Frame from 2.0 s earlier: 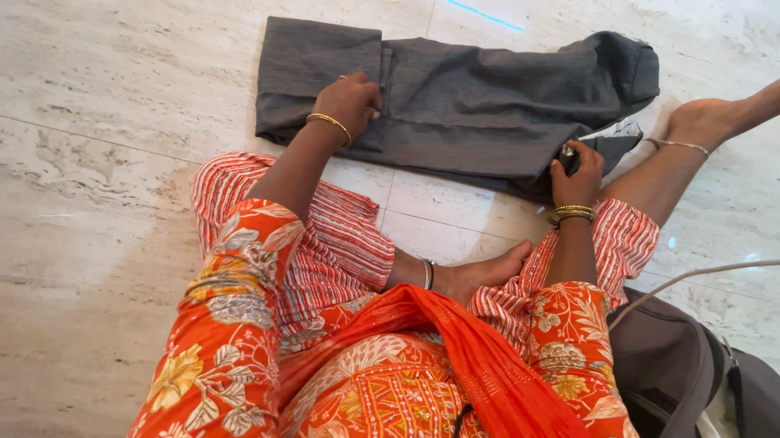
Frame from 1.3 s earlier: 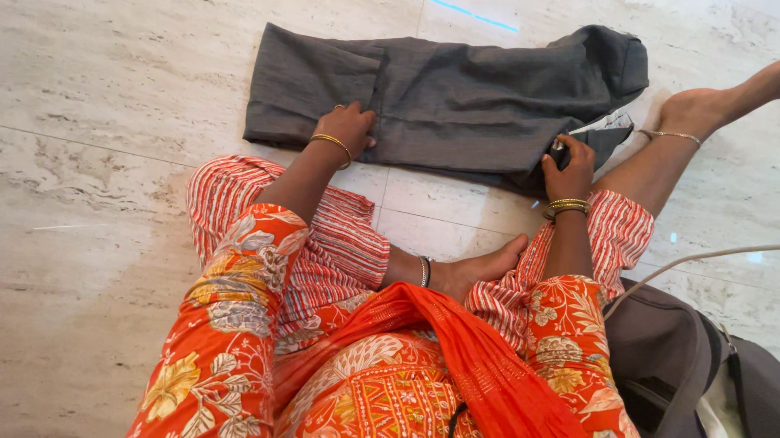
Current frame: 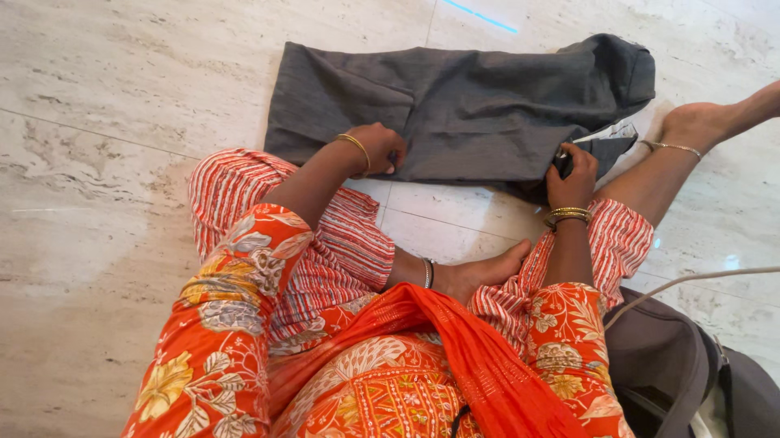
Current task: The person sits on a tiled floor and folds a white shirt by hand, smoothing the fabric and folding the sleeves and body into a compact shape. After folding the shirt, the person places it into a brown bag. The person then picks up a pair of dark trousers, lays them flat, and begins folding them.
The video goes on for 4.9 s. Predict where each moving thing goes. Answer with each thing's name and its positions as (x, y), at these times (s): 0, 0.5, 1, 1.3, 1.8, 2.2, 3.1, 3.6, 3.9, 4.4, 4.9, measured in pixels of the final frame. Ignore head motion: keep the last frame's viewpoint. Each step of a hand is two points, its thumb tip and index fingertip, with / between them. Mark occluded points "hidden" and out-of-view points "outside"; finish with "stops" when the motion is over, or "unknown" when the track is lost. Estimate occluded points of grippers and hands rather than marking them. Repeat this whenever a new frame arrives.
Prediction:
dark grey trousers: (451, 116) (405, 100) (380, 113) (357, 95) (360, 93) (341, 115) (342, 111) (324, 113) (310, 100) (329, 71) (347, 84)
left hand: (389, 170)/(396, 163) (77, 45)/(15, 42) (315, 122)/(272, 71) (213, 85)/(174, 37) (314, 116)/(274, 48) (274, 81)/(251, 40) (303, 62)/(291, 29) (406, 78)/(413, 57) (409, 29)/(398, 31) (495, 195)/(508, 165) (487, 216)/(489, 210)
right hand: (551, 167)/(565, 146) (548, 168)/(561, 149) (568, 170)/(584, 156) (599, 211)/(615, 197) (523, 211)/(558, 196) (568, 159)/(572, 146) (558, 138)/(582, 108) (563, 125)/(571, 88) (568, 114)/(566, 100) (561, 130)/(563, 122) (554, 146)/(570, 117)

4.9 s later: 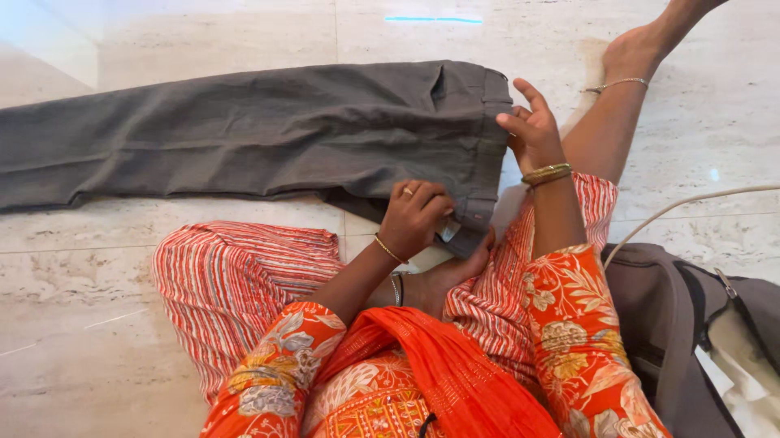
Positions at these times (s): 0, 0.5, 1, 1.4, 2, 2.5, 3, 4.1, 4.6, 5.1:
dark grey trousers: (280, 134) (281, 137) (280, 134) (276, 139) (258, 133) (303, 143) (328, 149) (373, 135) (365, 131) (362, 129)
left hand: (449, 215)/(447, 210) (408, 205)/(413, 191) (430, 241)/(432, 228) (452, 235)/(448, 217) (421, 244)/(432, 223) (315, 197)/(305, 179) (421, 205)/(422, 168) (432, 236)/(441, 196) stops
right hand: (502, 123)/(515, 87) (473, 168)/(488, 140) (466, 189)/(468, 175) (451, 225)/(440, 201) (460, 223)/(455, 222) (488, 191)/(493, 189) (492, 197)/(492, 195) (495, 67)/(504, 44) (502, 57)/(513, 57) (433, 60)/(436, 64)

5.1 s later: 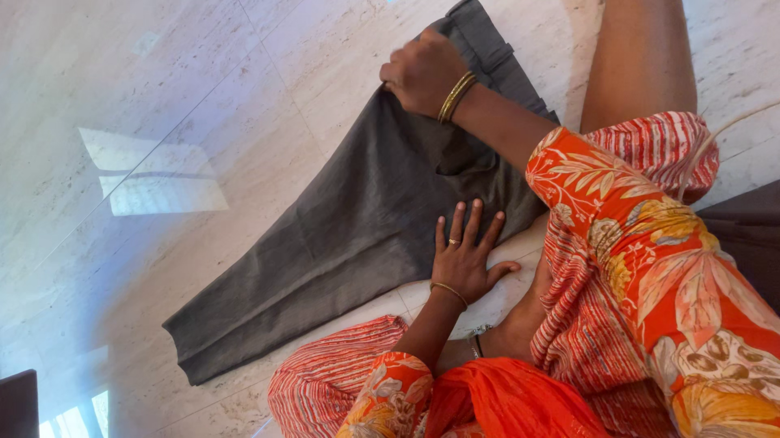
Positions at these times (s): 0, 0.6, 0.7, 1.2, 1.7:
left hand: (517, 267)/(500, 215) (517, 268)/(501, 215) (517, 267)/(500, 215) (521, 264)/(501, 211) (529, 254)/(505, 201)
right hand: (390, 90)/(398, 87) (422, 109)/(405, 98) (427, 100)/(404, 78) (421, 112)/(406, 101) (457, 139)/(453, 130)

